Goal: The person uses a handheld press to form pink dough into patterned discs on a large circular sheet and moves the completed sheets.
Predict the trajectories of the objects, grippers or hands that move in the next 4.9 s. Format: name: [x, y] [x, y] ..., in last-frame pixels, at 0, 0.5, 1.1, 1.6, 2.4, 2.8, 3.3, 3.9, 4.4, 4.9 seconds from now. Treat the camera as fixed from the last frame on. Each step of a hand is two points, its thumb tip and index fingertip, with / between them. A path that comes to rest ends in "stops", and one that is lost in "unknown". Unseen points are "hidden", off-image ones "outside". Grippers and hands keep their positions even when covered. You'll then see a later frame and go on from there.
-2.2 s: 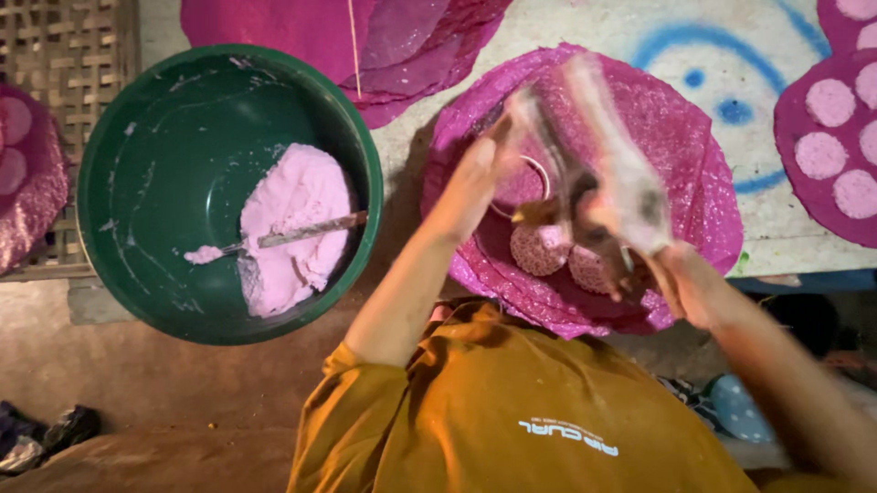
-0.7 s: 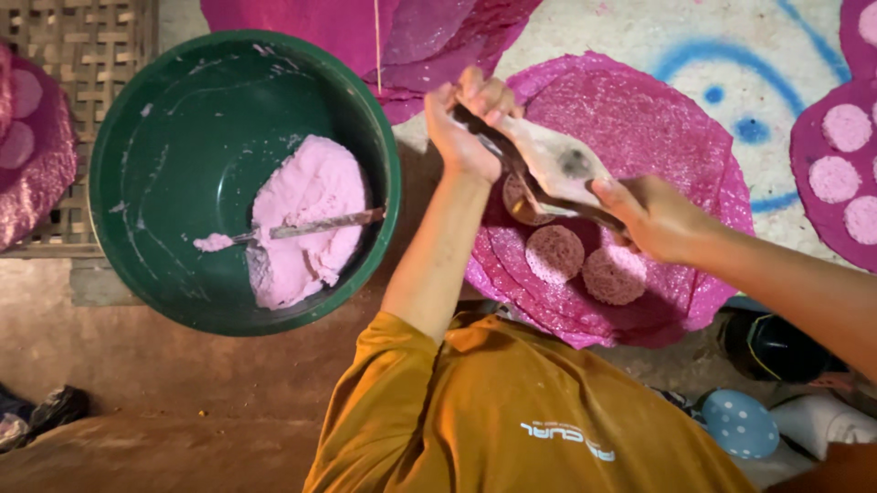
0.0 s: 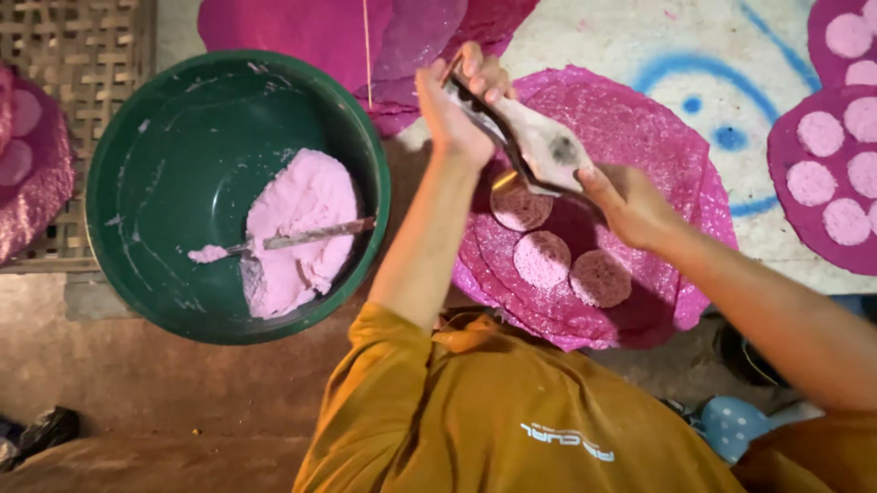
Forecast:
wooden dough press with brass barrel: [544, 155] [675, 188] [763, 247] [782, 255] [579, 117] [613, 107] [651, 68] [633, 382] [292, 296] [296, 261]
white ring mold: [521, 200] [525, 200] [527, 198] [559, 142] [569, 148] [569, 148] [565, 145] [544, 149] stops
left hand: [442, 60]/[468, 74] [524, 235]/[534, 153] [530, 232]/[547, 152] [536, 168]/[551, 155] [499, 26]/[506, 61] [535, 20]/[539, 53] [557, 111]/[543, 119] [606, 356]/[628, 318] [272, 331]/[302, 306] [290, 314]/[311, 290]
right hand: [585, 165]/[584, 194] [740, 258]/[662, 246] [805, 319]/[734, 270] [817, 327]/[737, 285] [619, 121]/[625, 157] [660, 111]/[665, 137] [695, 90]/[679, 122] [706, 396]/[663, 304] [509, 337]/[514, 318] [332, 299]/[313, 259]

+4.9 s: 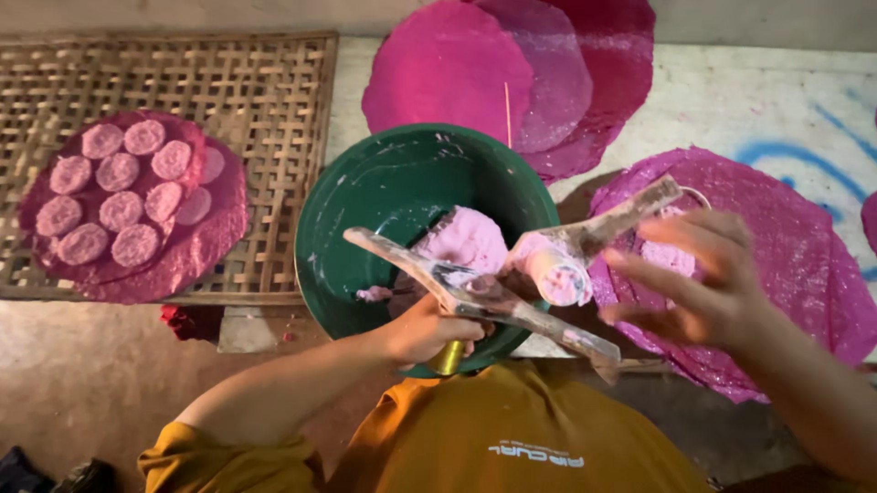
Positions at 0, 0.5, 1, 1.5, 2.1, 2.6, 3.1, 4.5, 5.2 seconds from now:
wooden dough press with brass barrel: [486, 285] [493, 282] [480, 281] [363, 273] [330, 276] [332, 280] [329, 287] [373, 266] [354, 231]
long dough knife: [395, 292] [395, 292] [395, 292] [395, 292] [428, 289] [447, 289] [444, 277] [511, 292] [455, 248]
left hand: [477, 333]/[496, 314] [477, 333]/[493, 301] [472, 328]/[490, 304] [389, 302]/[384, 282] [365, 285]/[350, 273] [366, 285]/[331, 256] [366, 288]/[332, 257] [406, 268]/[367, 224] [383, 239]/[358, 217]
right hand: [600, 305]/[604, 265] [598, 326]/[592, 316] [582, 293]/[587, 311] [591, 329]/[566, 296] [474, 286]/[466, 276] [496, 281]/[480, 271] [469, 281]/[465, 268] [553, 307]/[536, 291] [512, 281]/[496, 248]

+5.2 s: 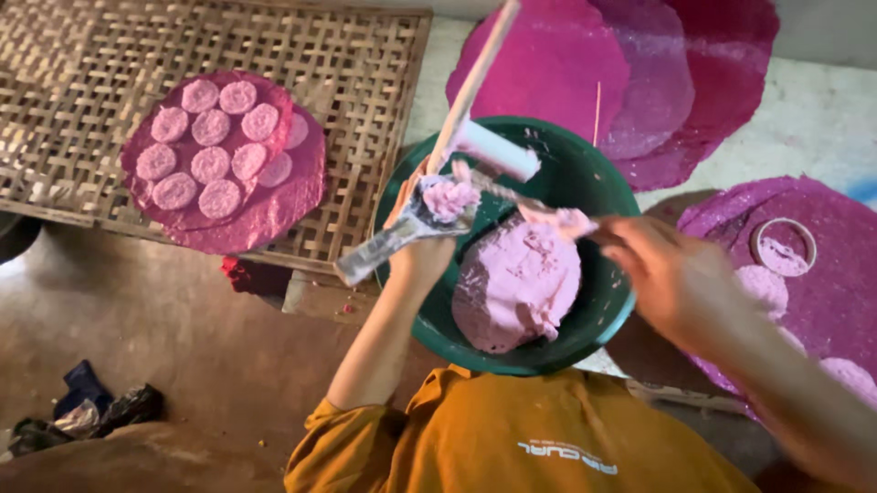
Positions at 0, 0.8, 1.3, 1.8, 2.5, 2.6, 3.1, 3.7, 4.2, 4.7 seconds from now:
wooden dough press with brass barrel: [441, 189] [464, 180] [475, 206] [454, 174] [488, 149] [569, 208] [753, 349] outside [527, 232] [446, 262]
long dough knife: [548, 215] [573, 229] [587, 243] [591, 227] [524, 294] [515, 262] stops
half-formed pink dough disc: [782, 257] [782, 257] [782, 257] [782, 257] [782, 257] [782, 257] [782, 257] [782, 257] [788, 214] [779, 219]
left hand: [469, 200]/[447, 176] [473, 191]/[451, 142] [497, 235]/[487, 181] [480, 192]/[467, 173] [493, 204]/[495, 182] [543, 258]/[560, 238] [724, 380]/[737, 341] [850, 337]/[862, 299] [577, 247]/[571, 231] [500, 278]/[476, 255]
right hand: [601, 255]/[590, 221] [586, 247]/[576, 218] [638, 265]/[609, 229] [613, 257]/[602, 233] [562, 280]/[553, 238] [588, 265]/[588, 220] [832, 405]/outside outside/[847, 349] [807, 217]/[799, 200] [792, 215]/[799, 208]

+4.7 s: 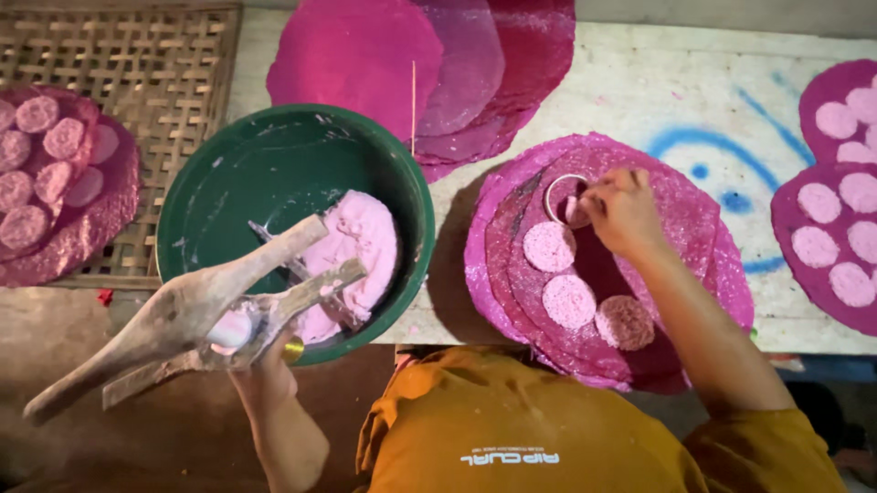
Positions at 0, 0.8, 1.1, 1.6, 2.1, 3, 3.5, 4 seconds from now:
wooden dough press with brass barrel: [212, 318] [134, 320] [137, 309] [177, 306] [208, 315] [428, 298] outside [804, 268]
large round magenta sheet: [610, 260] [610, 260] [610, 260] [610, 260] [610, 260] [610, 260] [603, 250] [608, 234]
half-formed pink dough disc: [577, 210] [596, 214] [588, 199] hidden hidden hidden hidden hidden
left hand: [286, 320]/[254, 301] [207, 318]/[157, 295] [211, 312]/[169, 285] [223, 307]/[188, 282] [246, 307]/[222, 280] [408, 337]/[418, 297] [529, 169]/[522, 162] [505, 271]/[465, 255]
right hand: [581, 206]/[586, 199] [599, 209]/[602, 212] [516, 226]/[515, 218] [315, 239]/[303, 183] [339, 270]/[318, 208] [461, 386]/[438, 340] [795, 399]/[803, 345] [800, 337]/[758, 290]

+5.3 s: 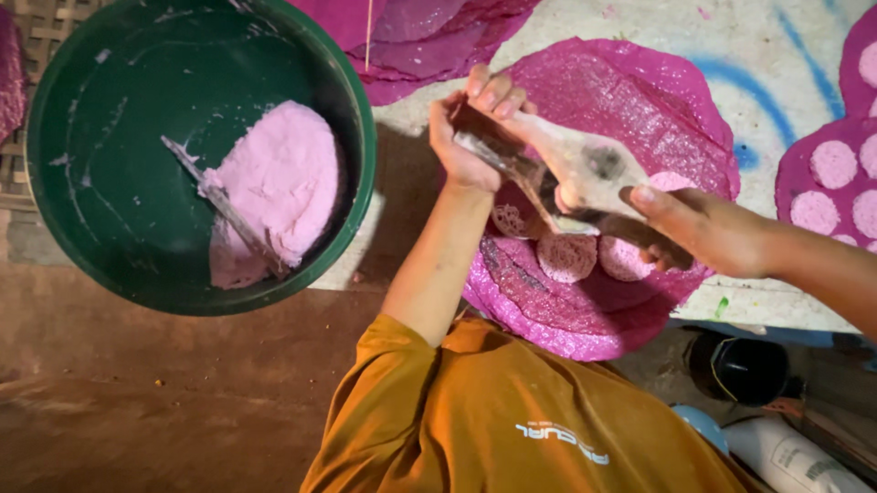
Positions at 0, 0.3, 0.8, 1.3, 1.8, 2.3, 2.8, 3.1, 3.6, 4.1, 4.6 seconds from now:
wooden dough press with brass barrel: [575, 171] [572, 156] [585, 163] [582, 160] [645, 151] [744, 242] [768, 267] [768, 268] [763, 268] [770, 269] [780, 264]
white ring mold: [518, 210] [518, 210] [518, 210] [518, 210] [518, 210] [527, 204] [527, 205] [533, 208] [534, 210] [541, 208] [544, 205]
left hand: [450, 91]/[471, 97] [453, 55]/[472, 68] [467, 67]/[490, 81] [465, 54]/[510, 70] [492, 188]/[496, 156] [527, 234]/[556, 203] [545, 239]/[551, 228] [549, 233]/[556, 225] [548, 224]/[552, 220] [526, 251]/[559, 227] [544, 246]/[536, 159]
right hand: [635, 187]/[620, 223] [626, 182]/[617, 206] [636, 184]/[638, 232] [631, 185]/[627, 206] [694, 204]/[647, 201] [771, 312]/[718, 249] [793, 331]/[739, 266] [796, 328]/[736, 270] [786, 333]/[734, 273] [795, 336]/[751, 275] [805, 329]/[755, 270]

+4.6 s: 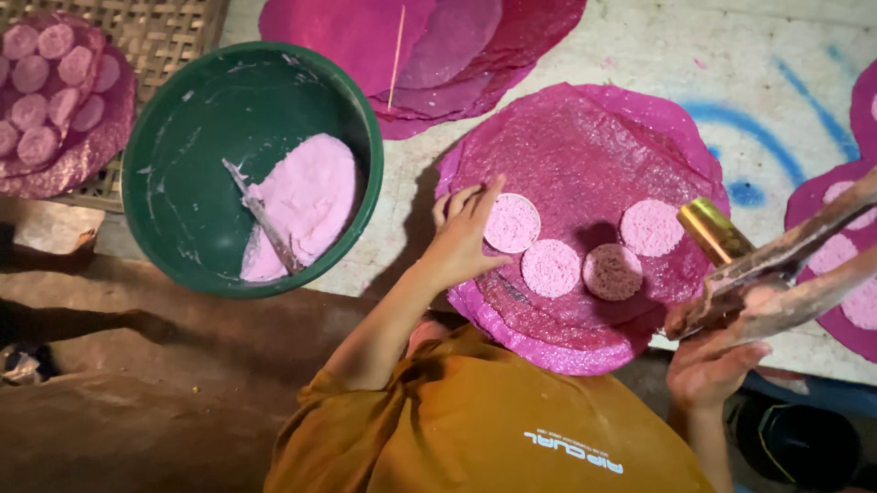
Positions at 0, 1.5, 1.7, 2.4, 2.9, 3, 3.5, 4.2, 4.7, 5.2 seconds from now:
wooden dough press with brass barrel: [754, 285] [532, 207] [532, 180] [499, 157] [495, 172] [511, 169] [469, 314] [271, 328] [56, 241] [45, 242]
white ring mold: [510, 222] [479, 205] stops
long dough knife: [267, 223] [267, 223] [267, 223] [267, 223] [267, 223] [267, 223] [267, 223] [267, 223] [267, 223] [238, 181]
left hand: [511, 261]/[498, 178] [450, 110]/[475, 91] [428, 77]/[448, 97] [395, 87]/[414, 110] [403, 98]/[416, 120] [418, 97]/[427, 117] [526, 329]/[546, 313] [250, 363]/[277, 329] [99, 255]/[94, 240] [76, 244]/[42, 217]
right hand: [776, 355]/[733, 293] [601, 224]/[579, 258] [589, 191]/[588, 248] [534, 165]/[558, 188] [533, 179]/[548, 207] [554, 175]/[574, 210] [553, 315]/[570, 228] [456, 341]/[428, 316] [191, 224]/[195, 206] [231, 193]/[251, 190]

